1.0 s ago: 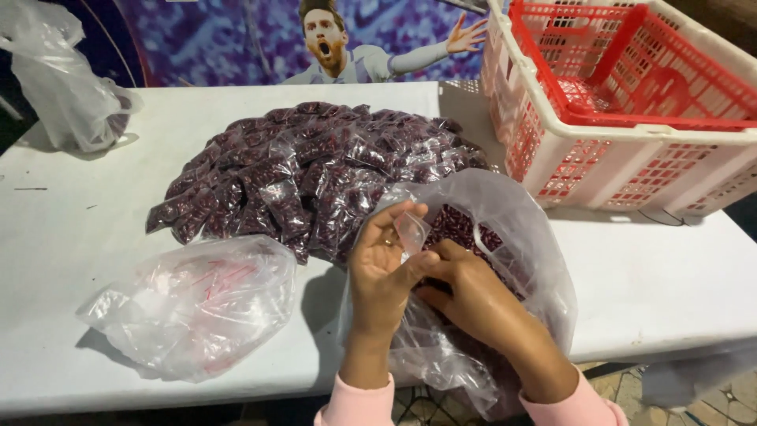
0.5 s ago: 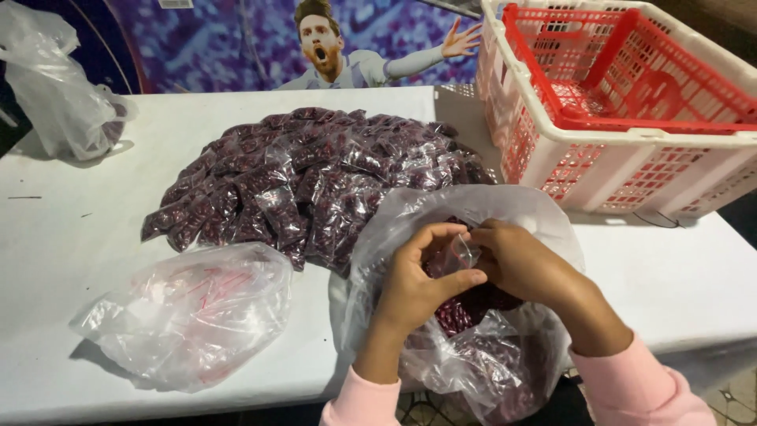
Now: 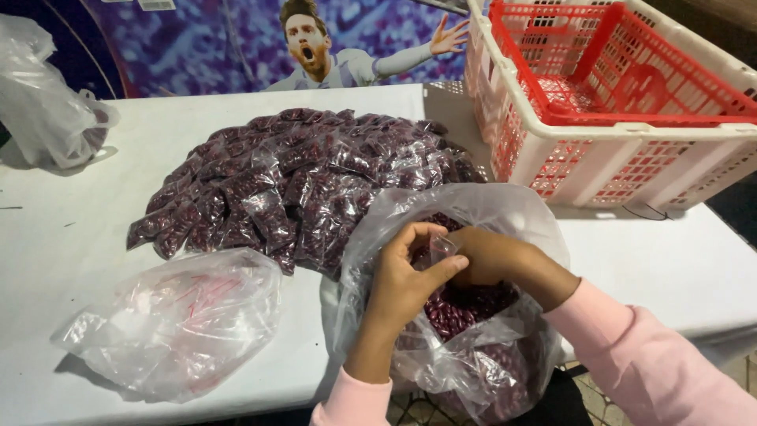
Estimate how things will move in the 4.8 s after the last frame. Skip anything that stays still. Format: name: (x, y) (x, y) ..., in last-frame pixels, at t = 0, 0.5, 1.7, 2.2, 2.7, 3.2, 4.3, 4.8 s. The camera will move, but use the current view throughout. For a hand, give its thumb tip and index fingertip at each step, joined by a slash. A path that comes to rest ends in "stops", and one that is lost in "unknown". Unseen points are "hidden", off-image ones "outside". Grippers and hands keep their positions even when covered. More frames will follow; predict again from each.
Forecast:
right hand: (450, 276)/(442, 266) (448, 222)/(439, 220) (457, 239)/(459, 241) (455, 229)/(470, 238) (451, 228)/(451, 240) (452, 233)/(452, 240) (446, 223)/(439, 215) (444, 219)/(432, 219)

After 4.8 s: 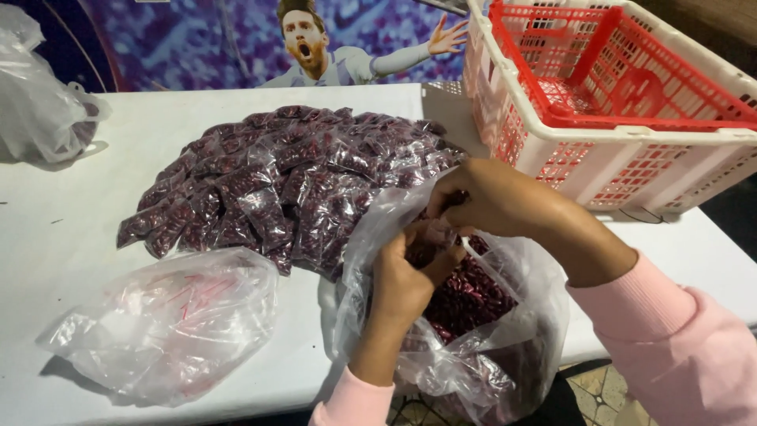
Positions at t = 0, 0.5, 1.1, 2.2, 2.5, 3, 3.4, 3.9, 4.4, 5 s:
small clear plastic bean pouch: (432, 241) (431, 241) (434, 243) (431, 246) (430, 246) (431, 247) (431, 239) (433, 209) (326, 157) (283, 150)
left hand: (464, 252)/(441, 234) (461, 250)/(440, 227) (455, 248)/(435, 220) (454, 249)/(442, 227) (450, 250)/(441, 226) (456, 252)/(443, 226) (453, 252)/(440, 229) (438, 251)/(411, 210) (426, 265)/(426, 245) (412, 262)/(411, 259)
right hand: (444, 219)/(432, 219) (454, 212)/(435, 214) (456, 248)/(449, 243) (464, 228)/(439, 230) (461, 233)/(432, 231) (453, 238)/(433, 231) (448, 223)/(441, 218) (455, 199)/(454, 195) (339, 136)/(346, 149) (291, 131)/(293, 140)

